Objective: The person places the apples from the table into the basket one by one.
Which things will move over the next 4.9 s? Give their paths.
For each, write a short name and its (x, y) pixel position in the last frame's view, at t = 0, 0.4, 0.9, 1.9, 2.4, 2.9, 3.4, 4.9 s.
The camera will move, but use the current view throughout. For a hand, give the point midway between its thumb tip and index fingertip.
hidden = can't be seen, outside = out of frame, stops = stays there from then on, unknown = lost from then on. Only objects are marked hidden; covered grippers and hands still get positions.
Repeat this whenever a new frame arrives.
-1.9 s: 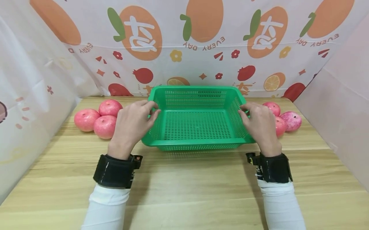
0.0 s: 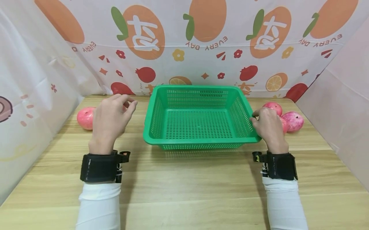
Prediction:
red apple: (110, 126) (110, 126) (110, 126) (110, 126) (111, 126) (112, 125) (113, 125) (118, 102)
left hand: (124, 102) (118, 103) (113, 106) (109, 116) (106, 119) (110, 123) (111, 123) (114, 100)

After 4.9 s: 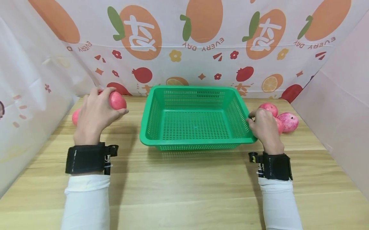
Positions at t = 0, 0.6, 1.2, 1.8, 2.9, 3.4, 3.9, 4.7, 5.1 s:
red apple: (115, 102) (140, 83) (155, 81) (164, 81) (164, 90) (166, 95) (167, 97) (169, 104) (170, 108)
left hand: (111, 100) (135, 82) (150, 81) (159, 80) (160, 89) (162, 93) (163, 96) (164, 103) (164, 107)

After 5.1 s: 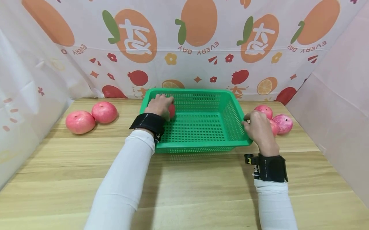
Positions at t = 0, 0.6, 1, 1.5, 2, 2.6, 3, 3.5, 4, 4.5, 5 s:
left hand: (160, 110) (160, 109) (159, 111) (159, 113) (160, 112) (159, 112) (163, 98) (143, 85) (125, 88) (111, 96) (101, 105)

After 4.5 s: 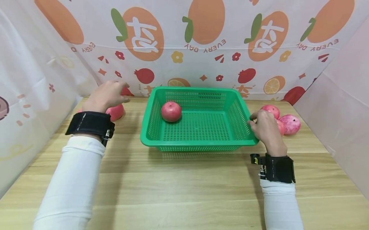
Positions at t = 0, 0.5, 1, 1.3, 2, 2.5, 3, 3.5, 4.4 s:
red apple: (112, 111) (112, 111) (112, 110) (114, 113) (115, 113) (116, 113) (116, 113) (120, 104) (128, 90)
left hand: (118, 94) (109, 102) (106, 108) (108, 111) (109, 114) (110, 114) (110, 114) (115, 104) (124, 88)

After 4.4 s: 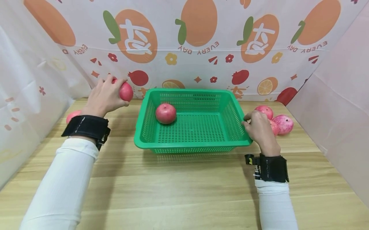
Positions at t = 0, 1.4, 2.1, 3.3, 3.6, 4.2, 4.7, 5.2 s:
red apple: (122, 92) (150, 83) (162, 82) (176, 91) (178, 93) (180, 96) (182, 100) (184, 104)
left hand: (117, 90) (144, 82) (157, 82) (169, 92) (171, 94) (174, 97) (175, 100) (178, 105)

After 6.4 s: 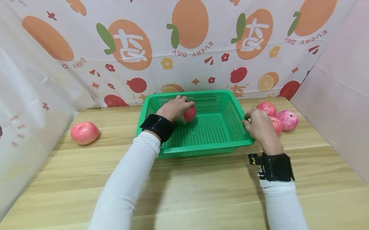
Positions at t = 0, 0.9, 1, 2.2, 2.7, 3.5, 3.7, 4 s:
left hand: (181, 114) (179, 113) (179, 114) (168, 97) (151, 97) (139, 102) (135, 103) (129, 105)

